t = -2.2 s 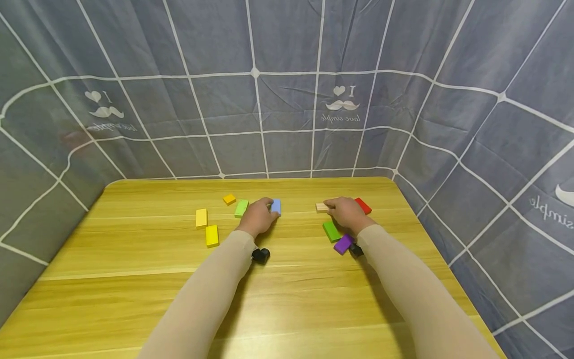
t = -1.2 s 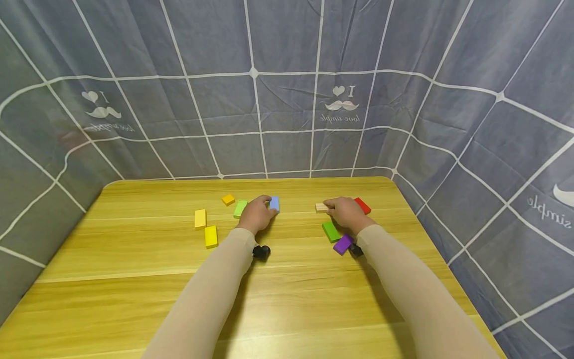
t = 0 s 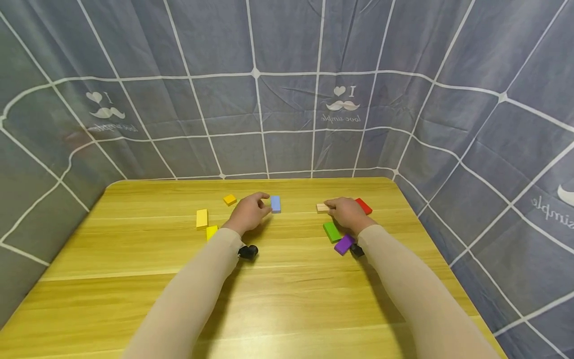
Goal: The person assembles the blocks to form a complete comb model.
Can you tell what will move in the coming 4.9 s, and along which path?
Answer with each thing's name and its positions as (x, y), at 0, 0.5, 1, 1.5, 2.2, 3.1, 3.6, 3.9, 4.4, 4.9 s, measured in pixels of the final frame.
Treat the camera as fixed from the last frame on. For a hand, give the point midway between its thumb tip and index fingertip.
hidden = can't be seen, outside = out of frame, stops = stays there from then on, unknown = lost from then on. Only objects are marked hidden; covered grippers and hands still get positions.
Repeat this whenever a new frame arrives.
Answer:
light green block: (242, 208) (242, 208) (243, 211) (243, 210) (243, 208) (244, 208) (253, 210) (257, 212) (265, 216) (270, 220)
left hand: (267, 203) (248, 208) (245, 211) (244, 211) (242, 209) (242, 208) (250, 210) (255, 212) (263, 217) (268, 220)

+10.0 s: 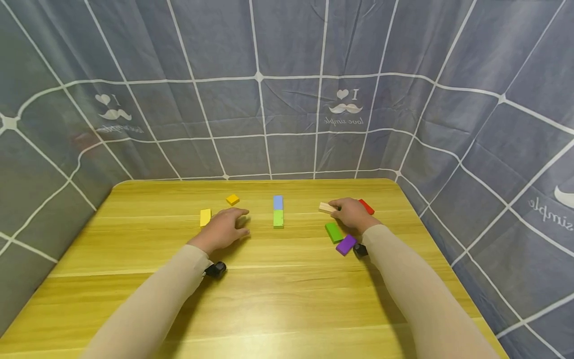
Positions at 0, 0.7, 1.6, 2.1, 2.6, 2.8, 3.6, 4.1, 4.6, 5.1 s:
bright yellow block: (216, 235) (217, 236) (218, 237) (218, 237) (218, 237) (219, 237) (231, 234) (252, 235) (267, 239) (273, 241)
left hand: (246, 221) (220, 235) (219, 236) (218, 236) (219, 236) (218, 237) (229, 232) (250, 235) (267, 240) (272, 241)

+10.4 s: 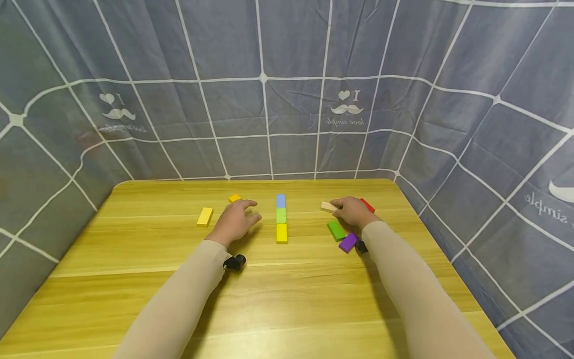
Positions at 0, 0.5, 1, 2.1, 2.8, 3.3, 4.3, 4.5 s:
small orange square block: (234, 198) (234, 198) (234, 198) (238, 201) (238, 201) (239, 201) (248, 209) (251, 214)
left hand: (256, 210) (245, 202) (240, 199) (236, 200) (236, 200) (236, 199) (246, 207) (248, 212)

